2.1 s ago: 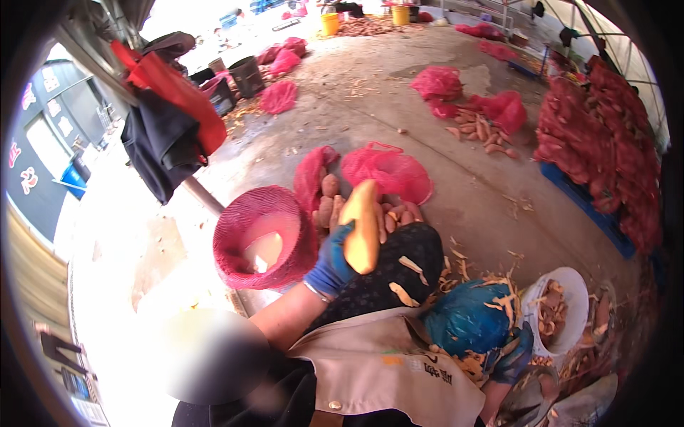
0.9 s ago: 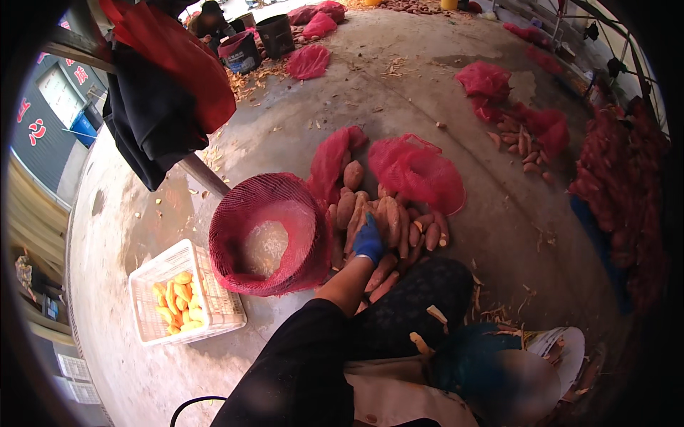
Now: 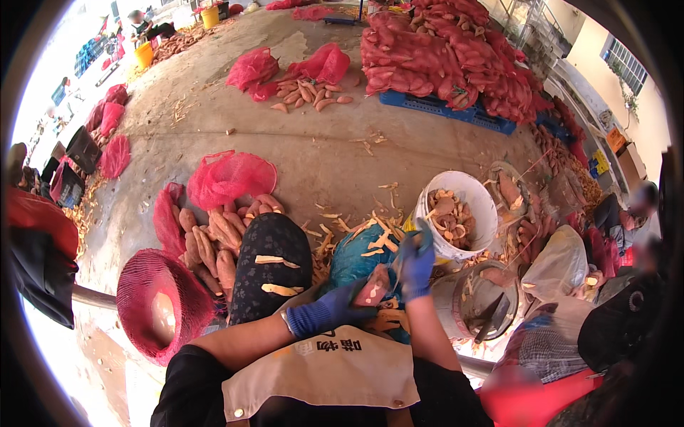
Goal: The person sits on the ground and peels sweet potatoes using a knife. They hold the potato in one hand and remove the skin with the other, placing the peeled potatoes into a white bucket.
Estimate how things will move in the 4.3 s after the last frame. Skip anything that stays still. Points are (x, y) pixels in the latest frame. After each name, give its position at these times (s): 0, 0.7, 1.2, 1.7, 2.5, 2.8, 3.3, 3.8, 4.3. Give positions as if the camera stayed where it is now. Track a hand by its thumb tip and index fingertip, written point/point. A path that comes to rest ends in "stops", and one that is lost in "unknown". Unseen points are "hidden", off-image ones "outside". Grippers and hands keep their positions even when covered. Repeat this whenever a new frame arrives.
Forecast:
long slender sweet potato: (372, 288) (369, 285) (364, 283) (361, 278) (365, 282) (367, 280) (364, 286) (367, 279) (366, 275)
metal peeler knife: (398, 275) (386, 277) (404, 259) (397, 265) (387, 263) (417, 261) (376, 278) (410, 258) (406, 262)
left hand: (372, 311)/(375, 282) (368, 311)/(370, 287) (362, 307)/(362, 276) (366, 306)/(357, 272) (363, 306)/(354, 272) (365, 303)/(357, 271) (363, 305)/(355, 272) (364, 299)/(357, 276) (369, 302)/(351, 271)
right hand: (412, 237)/(422, 222) (393, 236)/(404, 217) (419, 222)/(428, 209) (410, 229)/(416, 216) (418, 231)/(422, 220) (432, 226)/(436, 214) (412, 229)/(414, 219) (442, 226)/(444, 219) (432, 231)/(435, 222)

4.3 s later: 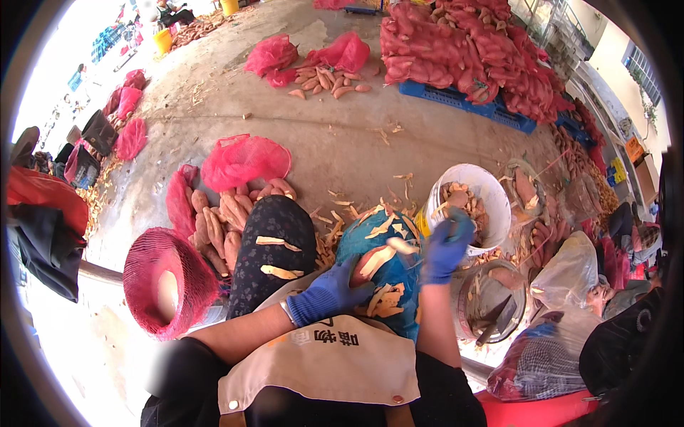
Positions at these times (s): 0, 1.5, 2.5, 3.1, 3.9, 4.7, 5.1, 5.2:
long slender sweet potato: (371, 265) (375, 275) (371, 279) (371, 291) (373, 294) (367, 277) stops
metal peeler knife: (413, 254) (403, 265) (409, 259) (378, 291) (404, 268) (415, 266) (388, 276) (396, 262)
left hand: (370, 293)/(356, 260) (366, 295)/(364, 260) (368, 304)/(364, 270) (376, 302)/(366, 273) (372, 304)/(376, 279) (371, 299)/(374, 259) (366, 302)/(366, 261) (368, 303)/(367, 261)
right hand: (441, 224)/(445, 214) (434, 233)/(433, 229) (433, 225)/(435, 217) (413, 233)/(414, 224) (432, 233)/(430, 228) (432, 236)/(430, 229) (410, 228)/(410, 220) (425, 218)/(425, 211)

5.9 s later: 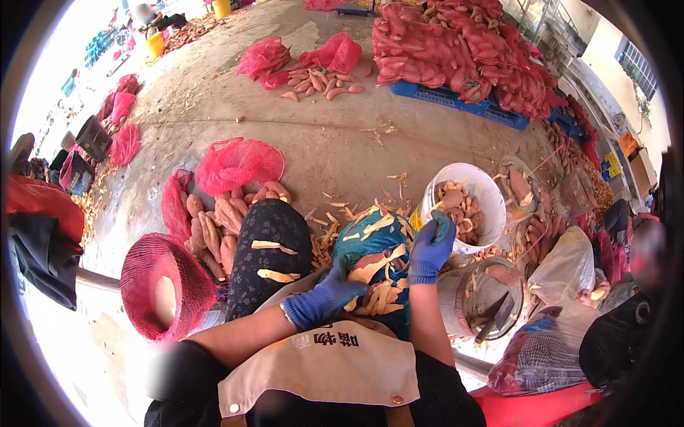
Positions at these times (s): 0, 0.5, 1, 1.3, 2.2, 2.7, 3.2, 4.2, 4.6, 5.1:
long slender sweet potato: (364, 270) (362, 267) (362, 270) (363, 273) (367, 272) (371, 280) (374, 278) (370, 282) (369, 286) (368, 289)
metal peeler knife: (401, 259) (397, 259) (370, 272) (397, 262) (414, 257) (388, 275) (411, 266) (400, 272) (390, 279) (414, 266)
left hand: (365, 288)/(360, 254) (363, 289)/(353, 251) (366, 291)/(364, 255) (364, 293)/(352, 255) (361, 296)/(353, 256) (371, 299)/(366, 262) (366, 301)/(365, 260) (360, 301)/(365, 265) (361, 308)/(367, 269) (369, 310)/(362, 272)
right hand: (432, 222)/(433, 215) (431, 222)/(433, 216) (409, 223)/(410, 214) (423, 222)/(424, 215) (438, 227)/(437, 222) (420, 226)/(419, 220) (432, 230)/(432, 224) (422, 234)/(421, 229) (417, 232)/(418, 224) (440, 230)/(442, 224)

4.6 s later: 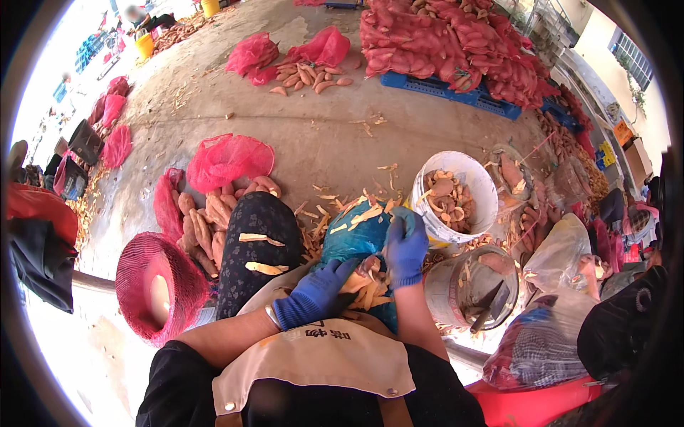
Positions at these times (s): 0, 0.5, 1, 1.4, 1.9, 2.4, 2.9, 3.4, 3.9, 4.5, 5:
long slender sweet potato: (358, 276) (357, 280) (357, 288) (357, 284) (364, 282) (366, 281) (327, 263) (160, 289) hidden hidden hidden
thick sweet potato: (219, 249) (219, 249) (219, 249) (219, 249) (219, 249) (219, 249) (219, 249) (219, 249) (233, 250) (212, 239) (364, 268)
metal peeler knife: (379, 269) (404, 255) (396, 263) (381, 273) (390, 268) (406, 255) hidden hidden hidden hidden (390, 260)
left hand: (351, 299)/(355, 259) (359, 301)/(351, 263) (357, 308)/(353, 276) (355, 304)/(346, 274) (349, 294)/(349, 278) (351, 294)/(348, 276) (320, 292)/(312, 258) (177, 274)/(166, 271) (237, 249)/(223, 245) (199, 241)/(214, 231) (364, 291)/(361, 249)
right hand: (405, 220)/(405, 213) (429, 218)/(430, 211) (409, 226)/(408, 220) (399, 229)/(397, 223) (412, 221)/(412, 215) (435, 216)/(435, 210) (436, 220)/(435, 214) (410, 225)/(407, 221) (408, 227)/(410, 218) (408, 231)/(414, 215) (406, 220)/(413, 206)

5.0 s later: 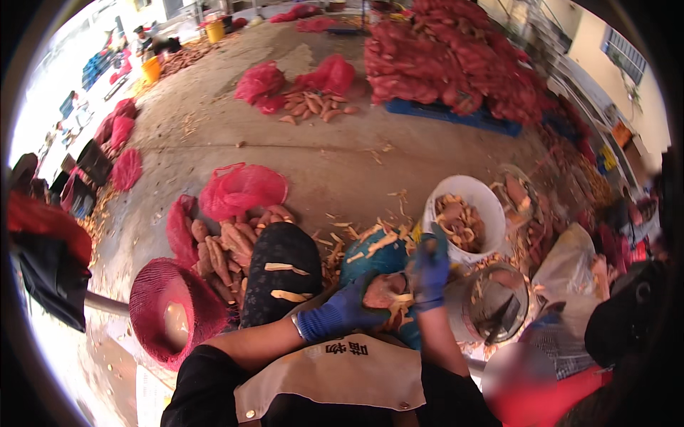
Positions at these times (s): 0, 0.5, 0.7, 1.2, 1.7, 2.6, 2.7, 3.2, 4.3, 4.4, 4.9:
metal peeler knife: (407, 283) (377, 302) (420, 279) (380, 298) (403, 284) (418, 281) (400, 298) (406, 288) (403, 281) (423, 274) (382, 306)
left hand: (385, 313)/(381, 274) (372, 315)/(366, 272) (381, 319)/(382, 275) (372, 316)/(367, 274) (379, 323)/(372, 275) (379, 324)/(372, 274) (381, 324)/(373, 274) (377, 326)/(373, 277) (368, 319)/(370, 280) (380, 322)/(377, 277) (374, 318)/(365, 278)
right hand: (421, 245)/(427, 231) (418, 247)/(423, 235) (439, 240)/(443, 230) (416, 245)/(417, 236) (422, 247)/(423, 241) (429, 244)/(430, 241) (410, 253)/(408, 249) (414, 245)/(413, 243) (423, 243)/(422, 238) (438, 240)/(438, 233) (411, 248)/(411, 242)

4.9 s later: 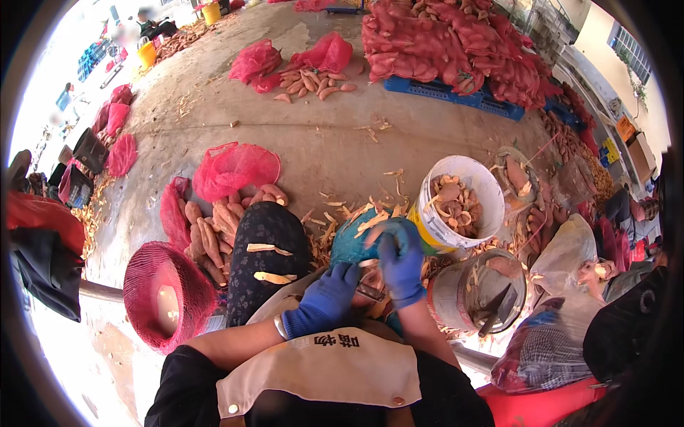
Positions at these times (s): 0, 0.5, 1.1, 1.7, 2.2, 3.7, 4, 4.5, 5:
metal peeler knife: (371, 290) (398, 265) (394, 283) (398, 279) (393, 284) (413, 260) (389, 287) (412, 258) (414, 255)
left hand: (363, 303)/(353, 261) (364, 311)/(355, 265) (373, 313)/(361, 262) (373, 307)/(359, 260) (375, 311)/(361, 261) (371, 310)/(354, 259) (374, 312)/(360, 261) (368, 304)/(354, 257) (361, 304)/(344, 259)
right hand: (402, 230)/(402, 224) (422, 222)/(424, 215) (407, 233)/(406, 223) (418, 232)/(417, 226) (409, 235)/(407, 230) (439, 222)/(439, 218) (406, 239)/(406, 238) (444, 221)/(449, 215) (440, 221)/(441, 216)

